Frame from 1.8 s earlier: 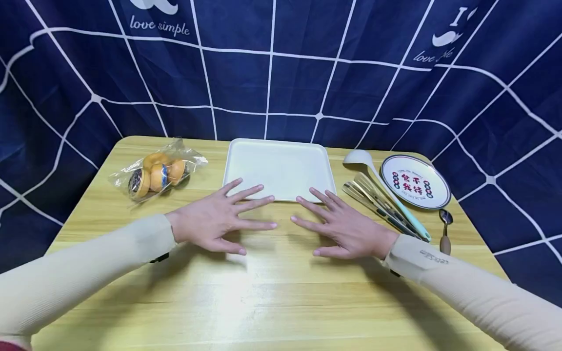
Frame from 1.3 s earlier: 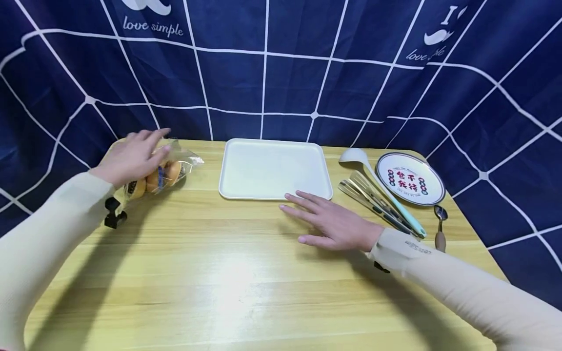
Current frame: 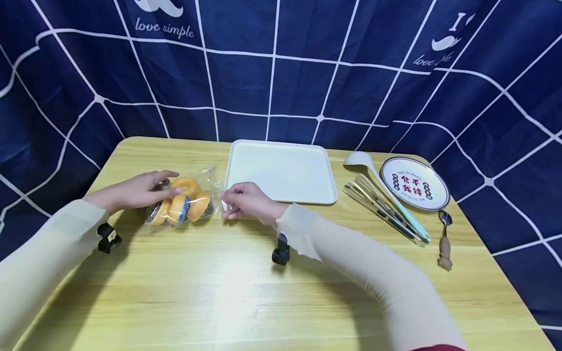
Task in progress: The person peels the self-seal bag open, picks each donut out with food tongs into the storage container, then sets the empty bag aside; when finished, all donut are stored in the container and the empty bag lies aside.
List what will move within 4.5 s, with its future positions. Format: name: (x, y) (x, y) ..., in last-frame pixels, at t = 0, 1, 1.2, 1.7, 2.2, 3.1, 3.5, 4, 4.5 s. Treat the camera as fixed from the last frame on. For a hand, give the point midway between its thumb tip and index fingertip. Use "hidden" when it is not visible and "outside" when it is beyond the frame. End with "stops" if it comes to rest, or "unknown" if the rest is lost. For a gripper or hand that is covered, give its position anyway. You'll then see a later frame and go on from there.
clear plastic self-seal bag: (184, 202) (221, 236) (236, 240) (258, 241) (263, 240) stops
chocolate sprinkle donut: (200, 205) (240, 243) (255, 248) (276, 251) stops
blue-iced donut: (184, 187) (218, 217) (235, 221) (259, 221) stops
chocolate sprinkle donut: (158, 211) (194, 245) (209, 247) (231, 242) stops
blue-iced donut: (179, 210) (219, 248) (234, 252) (255, 251) stops
left hand: (184, 182) (209, 210) (226, 210) (253, 209) stops
right hand: (228, 200) (273, 244) (289, 255) (309, 264) (318, 225) (304, 203) (311, 202) (313, 195) (306, 211)

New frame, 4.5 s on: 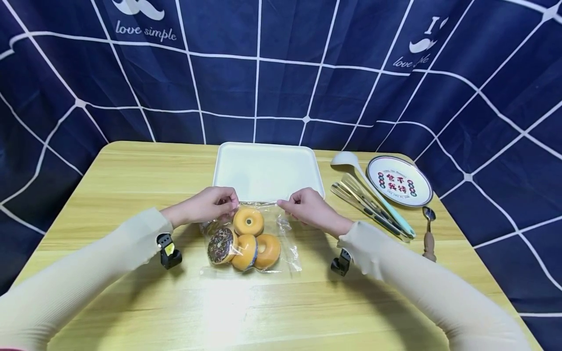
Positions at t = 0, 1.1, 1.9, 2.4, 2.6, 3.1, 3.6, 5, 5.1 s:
right hand: (294, 211) (309, 216) (300, 219) (300, 219) (303, 221) (310, 221) (301, 221) (309, 231) (308, 234)

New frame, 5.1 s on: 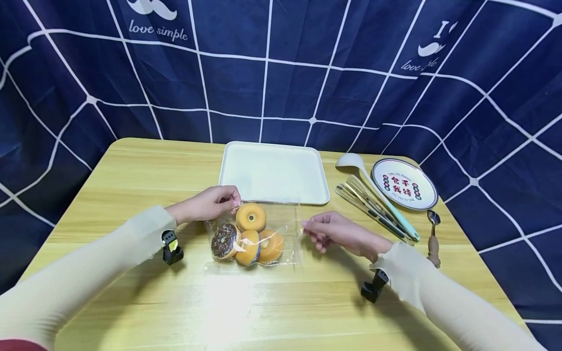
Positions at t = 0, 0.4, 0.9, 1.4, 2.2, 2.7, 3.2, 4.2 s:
left hand: (244, 206) (244, 206) (242, 207) (244, 207) (246, 208) (247, 208) (237, 206) (224, 216)
right hand: (313, 234) (308, 246) (320, 246) (323, 237) (310, 218) (305, 225) (302, 232) (306, 233)

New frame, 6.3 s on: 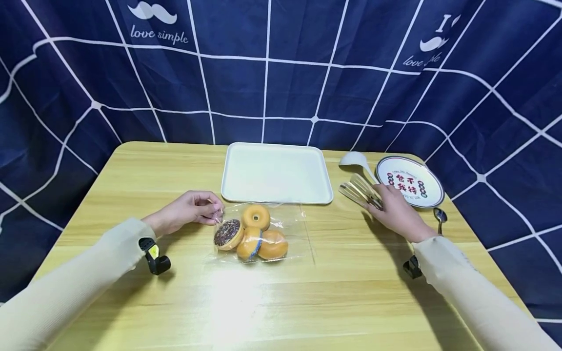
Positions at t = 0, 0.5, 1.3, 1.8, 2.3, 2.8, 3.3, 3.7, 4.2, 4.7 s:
metal food tongs: (373, 201) (371, 202) (344, 212) (337, 227) (321, 229) (319, 226) (314, 227) (318, 228) (339, 231) (369, 217)
chocolate sprinkle donut: (273, 246) (273, 246) (273, 246) (273, 246) (273, 246) (271, 245) (270, 247) (273, 247) (295, 237) (322, 216)
right hand: (377, 196) (377, 200) (348, 216) (339, 229) (326, 232) (327, 230) (322, 231) (327, 229) (352, 232) (379, 221)

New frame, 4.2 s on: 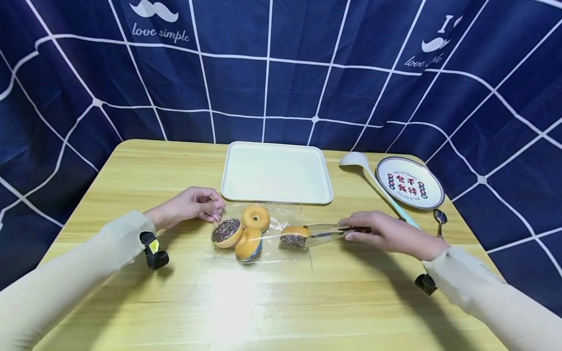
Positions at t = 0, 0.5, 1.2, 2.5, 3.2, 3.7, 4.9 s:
metal food tongs: (338, 231) (369, 217) (325, 170) (280, 162) (298, 153) (333, 180) (333, 217)
chocolate sprinkle donut: (294, 237) (322, 215) (286, 158) (248, 150) stops
right hand: (351, 232) (379, 222) (334, 176) (286, 166) (303, 156) (337, 181) (337, 219)

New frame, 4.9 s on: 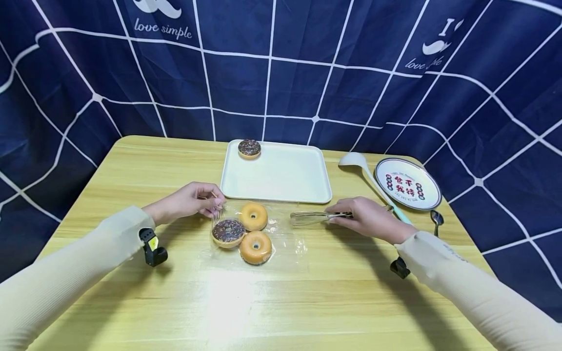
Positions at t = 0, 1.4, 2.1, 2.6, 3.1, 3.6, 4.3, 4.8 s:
metal food tongs: (332, 216) (331, 214) (315, 217) (303, 216) (301, 213) (301, 212) (315, 214) (336, 218)
blue-iced donut: (254, 216) (254, 216) (254, 216) (254, 216) (255, 217) (255, 214) (268, 213) (290, 219)
right hand: (337, 219) (337, 218) (318, 220) (307, 217) (309, 214) (309, 215) (322, 219) (346, 224)

